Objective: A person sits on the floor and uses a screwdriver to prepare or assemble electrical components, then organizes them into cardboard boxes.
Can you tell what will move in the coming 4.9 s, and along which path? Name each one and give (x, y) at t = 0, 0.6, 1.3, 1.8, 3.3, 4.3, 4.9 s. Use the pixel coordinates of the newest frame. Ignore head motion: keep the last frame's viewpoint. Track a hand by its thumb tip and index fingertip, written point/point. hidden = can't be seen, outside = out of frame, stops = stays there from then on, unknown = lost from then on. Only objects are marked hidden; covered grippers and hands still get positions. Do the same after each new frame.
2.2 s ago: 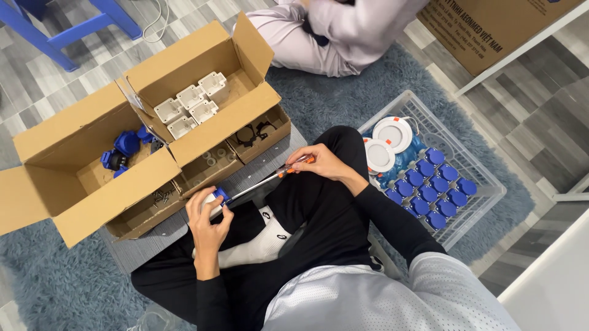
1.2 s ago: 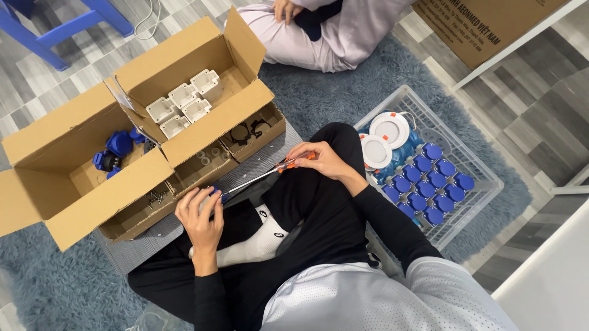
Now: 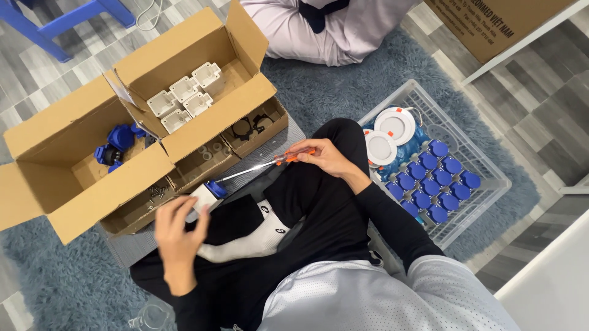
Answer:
orange-handled screwdriver: (271, 163) (274, 166) (274, 168) (273, 170) (284, 206) (282, 222) (270, 232)
blue socket with flip lid: (216, 189) (217, 190) (217, 186) (216, 187) (211, 186) (206, 196) (244, 214)
left hand: (204, 207)/(195, 199) (222, 200)/(208, 181) (224, 196)/(219, 194) (222, 196)/(221, 195) (224, 204)/(217, 179) (219, 206)/(210, 186) (260, 221)/(245, 212)
right hand: (298, 158)/(292, 152) (299, 152)/(292, 149) (297, 152)/(290, 150) (296, 154)/(290, 152) (291, 188)/(287, 186) (296, 209)/(284, 206) (261, 199)/(249, 192)

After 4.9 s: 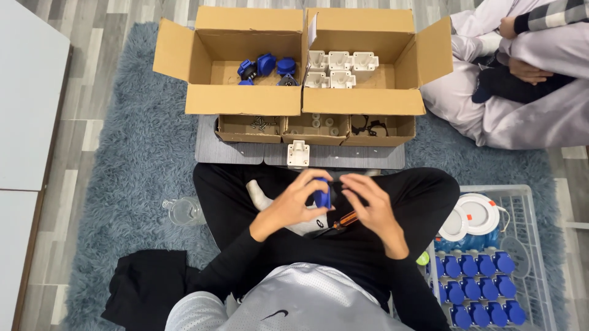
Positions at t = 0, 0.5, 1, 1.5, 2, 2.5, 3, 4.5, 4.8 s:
orange-handled screwdriver: (335, 226) (335, 226) (335, 226) (334, 226) (334, 226) (335, 219) (342, 244) (333, 285) (330, 290)
blue socket with flip lid: (322, 194) (317, 189) (310, 192) (298, 186) (289, 181) (283, 182) (285, 210) (276, 256) (273, 256)
left hand: (330, 209)/(326, 193) (326, 200)/(315, 186) (322, 206)/(306, 186) (293, 181)/(300, 171) (274, 171)/(288, 164) (273, 171)/(287, 172) (291, 205)/(293, 204) (285, 240)/(285, 252) (283, 242)/(283, 253)
right hand: (343, 192)/(340, 180) (359, 173)/(352, 175) (405, 124)/(408, 112) (339, 228)/(340, 221) (340, 227)/(345, 220) (346, 227)/(349, 222) (353, 250)/(352, 242) (343, 276)/(341, 265) (342, 281)/(337, 271)

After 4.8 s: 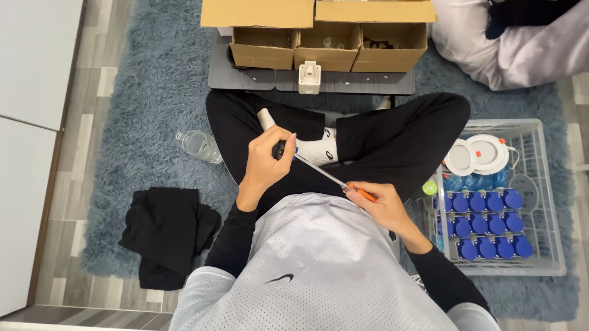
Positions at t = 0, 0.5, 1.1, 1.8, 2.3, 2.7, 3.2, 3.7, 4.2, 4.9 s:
orange-handled screwdriver: (339, 182) (342, 178) (339, 179) (339, 183) (338, 182) (337, 181) (333, 183) (329, 181) (324, 180) (293, 186)
left hand: (294, 133)/(294, 147) (301, 134)/(296, 148) (301, 131)/(298, 142) (306, 131)/(300, 146) (302, 126)/(298, 141) (303, 128)/(298, 140) (300, 126)/(297, 140) (295, 127)/(292, 142) (291, 130)/(286, 140) (315, 166)/(310, 141)
right hand: (349, 194)/(344, 184) (350, 190)/(349, 177) (350, 193)/(348, 183) (349, 189)/(340, 193) (348, 191)/(339, 189) (347, 194)/(342, 187) (346, 188)/(335, 197) (337, 194)/(334, 189) (333, 190)/(327, 189) (343, 168)/(367, 182)

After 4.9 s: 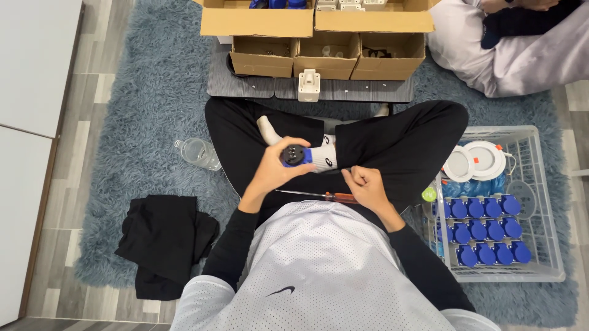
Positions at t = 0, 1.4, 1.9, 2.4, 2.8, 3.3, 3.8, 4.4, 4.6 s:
blue socket with flip lid: (295, 155) (325, 180) (329, 183) (329, 179) (333, 178) (329, 182) (331, 191) stops
left hand: (314, 170)/(309, 146) (311, 157)/(336, 166) (317, 159)/(347, 161) (319, 156)/(344, 154) (324, 158)/(341, 157) (327, 158)/(340, 162) (334, 160)/(332, 174) (331, 171)/(332, 178) (331, 169)/(331, 177)
right hand: (342, 172)/(366, 187) (345, 161)/(328, 168) (358, 161)/(339, 162) (345, 158)/(335, 159) (339, 161)/(335, 166) (336, 165)/(337, 175) (337, 169)/(344, 179) (337, 169)/(349, 182) (336, 167)/(344, 181)

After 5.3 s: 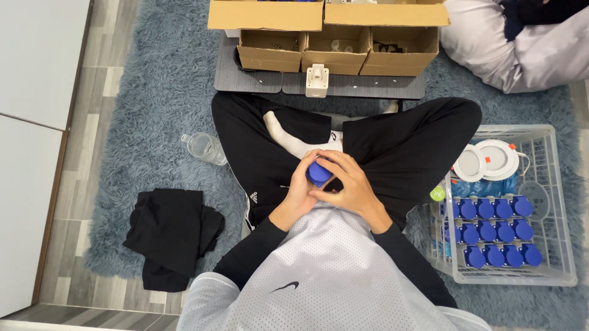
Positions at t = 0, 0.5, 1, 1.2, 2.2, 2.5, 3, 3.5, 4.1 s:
blue socket with flip lid: (320, 174) (321, 176) (321, 174) (326, 170) (326, 155) (325, 130) (285, 13) outside outside
left hand: (311, 152)/(323, 153) (311, 153)/(325, 151) (318, 153)/(333, 150) (312, 151)/(329, 145) (337, 169)/(337, 139) (323, 113)/(336, 119) (308, 4)/outside (285, 3)/(287, 5) (325, 84)/(312, 64)
right hand: (309, 188)/(316, 160) (313, 187)/(316, 161) (321, 185)/(320, 161) (345, 170)/(339, 151) (327, 172)/(335, 148) (351, 150)/(357, 130) (385, 132)/(400, 138) (380, 115)/(388, 114) (359, 95)/(361, 79)

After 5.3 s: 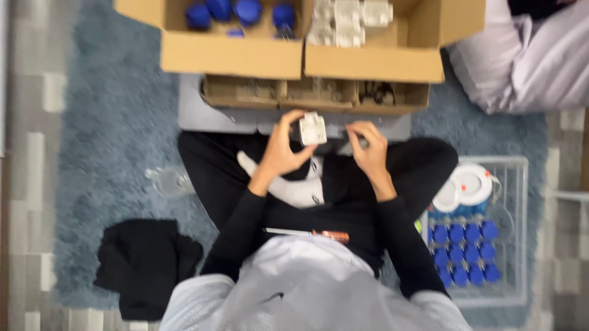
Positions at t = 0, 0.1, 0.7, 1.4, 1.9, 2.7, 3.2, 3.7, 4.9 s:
white plastic socket housing: (313, 130) (314, 128) (309, 128) (308, 137) (308, 140) (309, 141) (311, 137) (314, 143) (313, 136)
left hand: (317, 146)/(302, 111) (316, 146)/(301, 111) (317, 145)/(306, 109) (316, 152)/(308, 117) (316, 154)/(308, 120) (316, 154)/(308, 122) (319, 155)/(306, 124) (322, 158)/(313, 126) (325, 146)/(317, 121)
right hand: (349, 130)/(348, 128) (349, 129)/(349, 127) (318, 124)/(314, 124) (308, 127)/(305, 127) (311, 131)/(305, 130) (311, 133)/(306, 132) (317, 135)/(313, 135) (317, 132)/(315, 130) (315, 127)/(313, 127)

